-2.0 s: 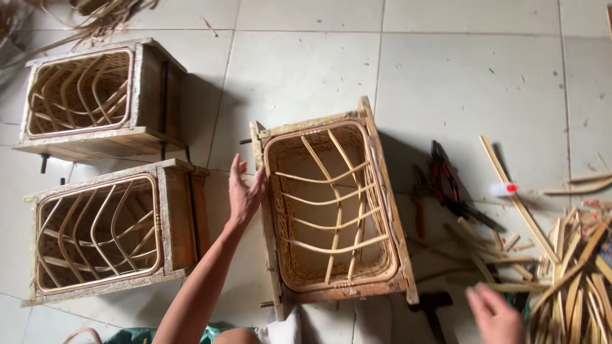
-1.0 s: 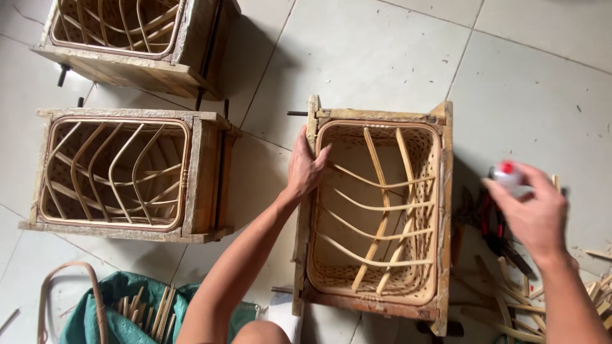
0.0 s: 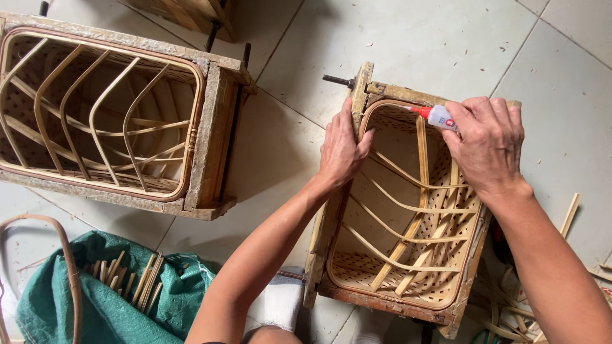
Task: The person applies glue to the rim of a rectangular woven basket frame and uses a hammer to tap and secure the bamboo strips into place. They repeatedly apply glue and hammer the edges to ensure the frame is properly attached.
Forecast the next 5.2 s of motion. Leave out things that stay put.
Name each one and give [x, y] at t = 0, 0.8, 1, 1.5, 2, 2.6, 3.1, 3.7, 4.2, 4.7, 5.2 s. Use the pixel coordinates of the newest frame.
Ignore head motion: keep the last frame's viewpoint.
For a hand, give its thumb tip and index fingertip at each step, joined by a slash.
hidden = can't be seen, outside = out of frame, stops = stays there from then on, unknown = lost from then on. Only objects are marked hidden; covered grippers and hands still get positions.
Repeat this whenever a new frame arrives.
small white glue bottle with red nozzle: [439, 116] [459, 120] [460, 121] [482, 128] [498, 133] [536, 163] [497, 204] [489, 227] [479, 246] [473, 257] [468, 283]
right hand: [445, 127]/[451, 110] [458, 129]/[470, 117] [461, 128]/[471, 120] [484, 138]/[493, 125] [494, 143]/[507, 130] [512, 171]/[531, 160] [501, 200]/[487, 202] [489, 223]/[478, 224] [479, 242]/[469, 244] [474, 255]/[462, 260] [469, 277]/[459, 284]

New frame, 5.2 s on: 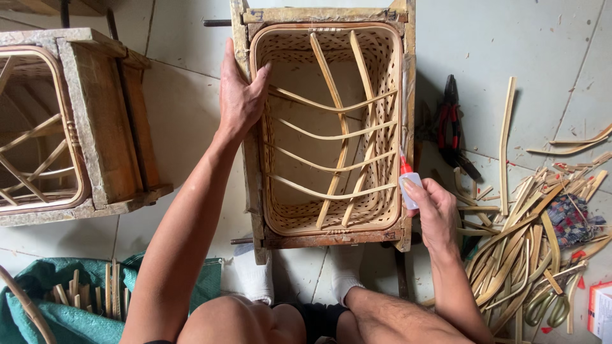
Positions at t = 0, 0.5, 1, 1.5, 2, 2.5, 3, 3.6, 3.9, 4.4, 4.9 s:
small white glue bottle with red nozzle: [410, 188] [411, 226] [406, 221] [410, 248] [422, 252] [414, 233] [402, 231] [386, 231] [385, 238] [371, 236] [356, 236]
left hand: [268, 66]/[227, 35] [269, 67]/[243, 35] [268, 67]/[244, 35] [271, 66]/[250, 42] [253, 172]/[242, 141] [277, 225]/[265, 195] [279, 226]/[265, 192] [277, 226]/[263, 191] [281, 227]/[266, 193] [283, 227]/[266, 192] [284, 228]/[262, 190]
right hand: [411, 183]/[407, 193] [410, 223]/[406, 228] [405, 219]/[401, 227] [409, 245]/[405, 253] [414, 264]/[430, 237] [424, 247]/[423, 222] [413, 245]/[409, 221] [400, 245]/[392, 221] [393, 251]/[389, 226] [382, 249]/[374, 224] [369, 248]/[358, 225]

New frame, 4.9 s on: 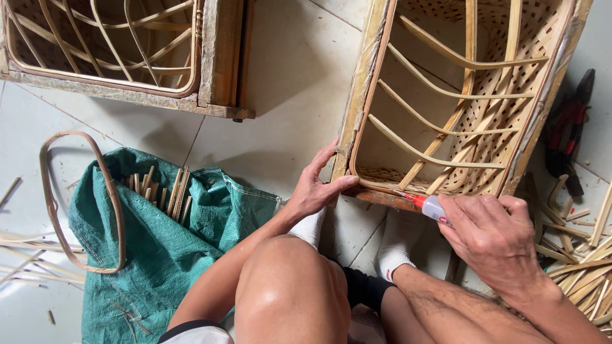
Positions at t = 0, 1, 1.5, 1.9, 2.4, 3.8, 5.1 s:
small white glue bottle with red nozzle: [433, 207] [416, 203] [390, 127] [371, 124] [378, 87] [394, 2] outside
left hand: [354, 181]/[338, 138] [347, 184]/[340, 145] [345, 170]/[340, 145] [346, 170]/[342, 145] [343, 170]/[339, 145] [341, 165]/[337, 139] [337, 164]/[332, 139]
right hand: [442, 224]/[443, 197] [431, 221]/[427, 192] [402, 126]/[388, 109] [382, 123]/[368, 107] [391, 74]/[377, 67] outside outside

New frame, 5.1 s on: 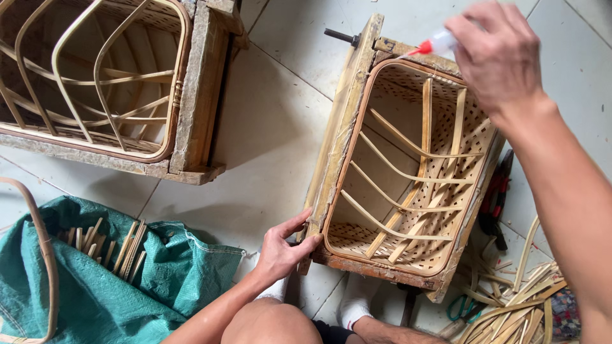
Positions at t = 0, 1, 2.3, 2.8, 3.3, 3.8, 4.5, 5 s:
small white glue bottle with red nozzle: [442, 42] [467, 81] [501, 95] [510, 105] [486, 175] [479, 181] [476, 215] [463, 219]
left hand: [316, 239]/[308, 209] [317, 237]/[308, 209] [313, 235]/[306, 207] [309, 236]/[303, 208] [304, 234]/[298, 206] stops
right hand: [457, 37]/[457, 35] [475, 91]/[481, 79] [514, 106]/[519, 99] [524, 115]/[528, 108] [494, 177]/[474, 179] [491, 176]/[472, 182] [483, 210]/[465, 210] [471, 216]/[455, 221]

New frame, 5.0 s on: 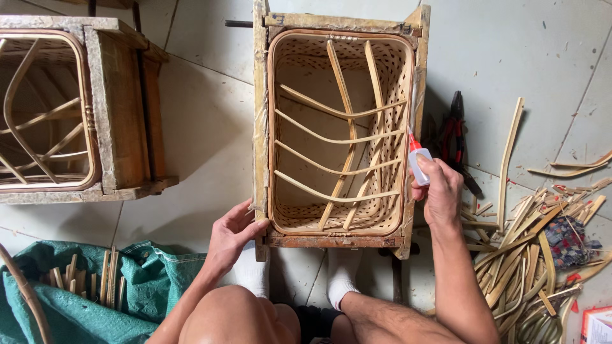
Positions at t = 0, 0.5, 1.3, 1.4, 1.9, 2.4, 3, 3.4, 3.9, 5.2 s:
small white glue bottle with red nozzle: [420, 164] [418, 208] [416, 261] [426, 263] [420, 245] [409, 246] [399, 250] [384, 251] [370, 251] [322, 208]
left hand: [263, 222]/[258, 197] [265, 223]/[261, 198] [266, 223]/[262, 200] [268, 223]/[263, 201] [284, 225]/[273, 204] [287, 228]/[273, 199] [287, 229]/[270, 193] [285, 235]/[270, 192] [285, 240]/[270, 190] [282, 240]/[270, 191]
right hand: [425, 159]/[415, 169] [425, 208]/[412, 213] [414, 263]/[410, 260] [415, 271]/[425, 255] [427, 260]/[426, 236] [419, 260]/[417, 235] [408, 263]/[404, 237] [394, 267]/[390, 240] [381, 265]/[374, 240] [337, 212]/[319, 191]

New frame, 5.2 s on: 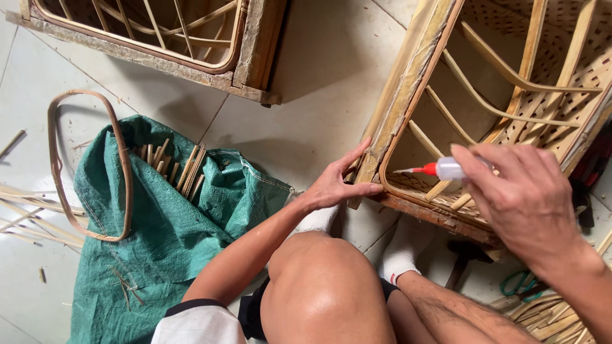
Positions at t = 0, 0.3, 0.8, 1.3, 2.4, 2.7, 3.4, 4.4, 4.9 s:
small white glue bottle with red nozzle: [451, 169] [423, 140] [406, 137] [438, 96] [469, 16] outside outside outside outside
left hand: [376, 189]/[368, 137] [373, 178]/[366, 137] [371, 177]/[366, 136] [370, 175]/[365, 135] [368, 171]/[362, 133] [366, 170]/[360, 132] [364, 167]/[358, 129] outside outside/[426, 17]
right hand: [466, 179]/[461, 150] [437, 138]/[423, 117] [426, 132]/[405, 116] [458, 86]/[444, 74] [495, 1]/outside outside outside outside outside

